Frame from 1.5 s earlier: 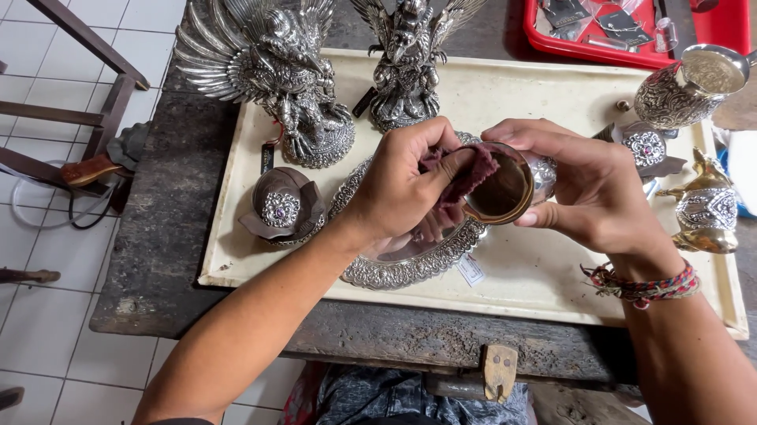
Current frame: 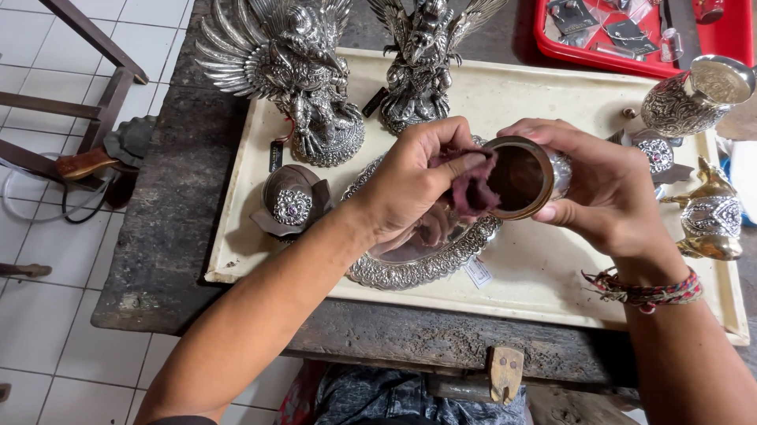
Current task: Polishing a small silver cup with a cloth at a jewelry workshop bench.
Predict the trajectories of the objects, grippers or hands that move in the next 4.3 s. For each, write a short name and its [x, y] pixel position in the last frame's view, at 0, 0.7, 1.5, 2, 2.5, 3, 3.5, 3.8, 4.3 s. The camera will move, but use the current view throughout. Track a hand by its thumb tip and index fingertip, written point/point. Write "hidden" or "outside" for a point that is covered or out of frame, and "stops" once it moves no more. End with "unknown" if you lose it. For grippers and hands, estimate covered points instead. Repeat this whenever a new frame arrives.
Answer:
small engraved silver cup: [524, 177] [522, 173] [512, 177] [522, 175] [530, 188] [554, 143] [517, 164] [530, 163] [534, 168]
maroon polishing cloth: [471, 183] [506, 230] [504, 183] [499, 218] [481, 200] [477, 145] [479, 111] [540, 167] [532, 170]
left hand: [487, 159]/[468, 167] [523, 227]/[474, 171] [504, 175]/[458, 172] [523, 213]/[472, 171] [498, 167]/[468, 178] [470, 124]/[462, 143] [467, 133]/[474, 123] [538, 237]/[531, 177] [515, 196]/[528, 145]
right hand: [537, 214]/[522, 138] [535, 211]/[524, 138] [503, 221]/[497, 148] [539, 215]/[523, 140] [534, 226]/[524, 151] [555, 175]/[563, 99] [501, 213]/[510, 126] [509, 201]/[539, 135] [511, 212]/[525, 131]

